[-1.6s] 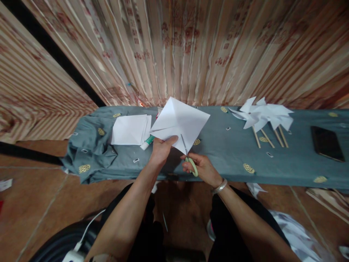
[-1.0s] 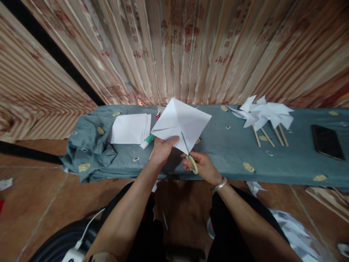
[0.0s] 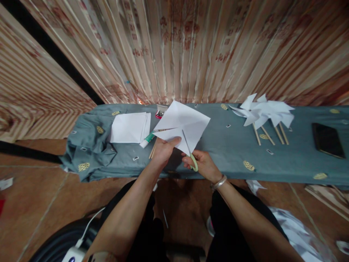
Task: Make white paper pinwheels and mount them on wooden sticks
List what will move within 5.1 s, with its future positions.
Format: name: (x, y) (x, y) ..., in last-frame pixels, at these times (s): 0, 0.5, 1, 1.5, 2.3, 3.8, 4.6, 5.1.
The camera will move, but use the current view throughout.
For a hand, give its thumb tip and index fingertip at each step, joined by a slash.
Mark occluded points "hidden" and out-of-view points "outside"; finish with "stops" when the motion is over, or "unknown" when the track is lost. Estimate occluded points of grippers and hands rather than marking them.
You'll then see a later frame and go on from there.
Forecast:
white paper square with diagonal cuts: (182, 127) (182, 127) (175, 125) (203, 152) (202, 134) (189, 123) stops
scissors with light green handles: (190, 153) (190, 153) (212, 157) (228, 139) (230, 135) (204, 159) stops
left hand: (181, 138)/(177, 131) (181, 138)/(177, 135) (174, 135)/(172, 134) (194, 161)/(193, 158) (197, 137)/(194, 135) (181, 126)/(178, 120) (179, 127)/(177, 121) (179, 126)/(176, 121)
right hand: (181, 159)/(184, 161) (180, 160)/(181, 160) (209, 162)/(204, 163) (218, 145)/(216, 145) (216, 135)/(215, 134) (199, 167)/(195, 166) (197, 169)/(195, 166) (196, 170)/(195, 165)

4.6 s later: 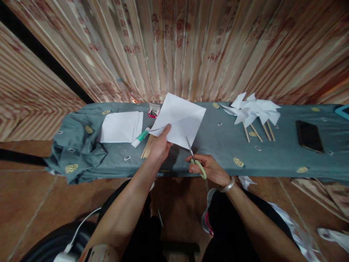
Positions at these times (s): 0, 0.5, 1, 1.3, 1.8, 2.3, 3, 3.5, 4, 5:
white paper square with diagonal cuts: (179, 122) (177, 121) (180, 124) (180, 124) (182, 126) (183, 128) (184, 128) (184, 129) (184, 130) (172, 126)
scissors with light green handles: (194, 158) (193, 156) (193, 156) (192, 156) (193, 156) (193, 155) (194, 155) (194, 155) (194, 156) (206, 159)
left hand: (171, 126)/(168, 119) (170, 125)/(167, 120) (172, 128)/(169, 121) (172, 128)/(169, 121) (176, 129)/(171, 124) (178, 130)/(171, 125) (178, 132)/(173, 126) (178, 132)/(174, 128) (178, 133)/(173, 128) (164, 130)/(161, 125)
right hand: (188, 167)/(186, 164) (186, 169)/(187, 164) (186, 165)/(185, 162) (186, 165)/(186, 162) (185, 165)/(186, 163) (185, 165)/(188, 165) (186, 164)/(188, 164) (186, 163)/(190, 165) (185, 164)/(190, 166) (202, 166)/(200, 167)

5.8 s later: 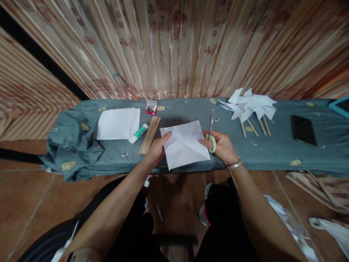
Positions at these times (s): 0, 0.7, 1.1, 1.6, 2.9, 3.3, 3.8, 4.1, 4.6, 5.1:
white paper square with diagonal cuts: (184, 144) (179, 129) (160, 116) (166, 118) (166, 118) (165, 118) (169, 121) (169, 121) (170, 122) (171, 122)
scissors with light green handles: (210, 132) (200, 130) (185, 154) (182, 153) (182, 152) (182, 152) stops
left hand: (172, 133)/(176, 137) (181, 136)/(175, 130) (165, 126)/(160, 119) (172, 129)/(166, 123) (172, 130)/(164, 121) (171, 129)/(165, 126) (173, 132)/(169, 128) (172, 132)/(168, 127) (174, 133)/(169, 128) (175, 135)/(170, 130)
right hand: (199, 142)/(202, 136) (189, 133)/(192, 133) (178, 161)/(177, 161) (176, 159)/(177, 163) (175, 161)/(177, 162) (174, 161)/(177, 163) (174, 160)/(177, 161) (174, 160)/(177, 161) (173, 159)/(177, 159) (174, 157)/(176, 159)

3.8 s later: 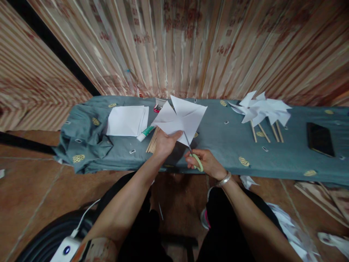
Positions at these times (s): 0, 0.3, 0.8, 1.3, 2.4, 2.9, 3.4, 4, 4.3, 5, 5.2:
white paper square with diagonal cuts: (179, 120) (179, 120) (180, 121) (181, 122) (181, 123) (182, 123) (181, 124) (185, 133) (184, 138) stops
scissors with light green handles: (192, 152) (192, 152) (192, 151) (191, 150) (190, 149) (190, 149) (189, 149) (224, 146) (220, 140) (222, 133) (225, 132)
left hand: (183, 132)/(179, 128) (182, 131)/(177, 126) (184, 133)/(178, 128) (184, 135)/(179, 130) (185, 135)/(180, 131) (184, 137)/(180, 132) (184, 137)/(179, 131) (184, 143)/(180, 137) (180, 144)/(176, 132) (182, 154)/(183, 144) (186, 155)/(187, 145)
right hand: (184, 161)/(185, 161) (183, 160)/(185, 161) (183, 159)/(185, 160) (183, 157)/(184, 159) (183, 155)/(184, 158) (181, 156)/(184, 160) (180, 156)/(185, 160) (217, 153)/(222, 146) (221, 146)/(229, 136) (223, 138)/(227, 132) (225, 136)/(228, 132)

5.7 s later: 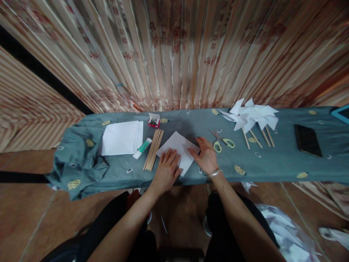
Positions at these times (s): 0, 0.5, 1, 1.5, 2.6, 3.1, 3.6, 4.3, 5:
white paper square with diagonal cuts: (179, 153) (179, 153) (178, 153) (178, 153) (185, 156) (186, 156) (186, 156) (184, 156) (180, 157)
left hand: (180, 169)/(181, 157) (180, 170)/(180, 157) (174, 171)/(174, 159) (175, 171)/(173, 159) (177, 173)/(177, 160) (177, 173)/(176, 160) (178, 173)/(177, 161) (187, 176)/(187, 161) (195, 189)/(199, 186)
right hand: (190, 148)/(195, 139) (198, 148)/(198, 140) (201, 148)/(199, 141) (196, 147)/(197, 141) (202, 147)/(203, 141) (201, 152)/(200, 145) (204, 152)/(200, 146) (204, 150)/(199, 144) (195, 163)/(193, 157)

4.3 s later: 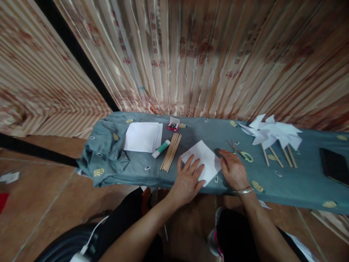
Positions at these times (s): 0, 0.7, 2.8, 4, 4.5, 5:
green and white glue stick: (161, 148) (161, 148) (161, 148) (161, 148) (161, 150) (174, 138)
left hand: (205, 181)/(205, 167) (215, 195)/(219, 193) unknown
right hand: (222, 159)/(217, 152) (213, 170)/(209, 164) (170, 125)/(170, 127) (205, 138)/(201, 137) (169, 147)/(164, 146) (171, 145)/(171, 141)

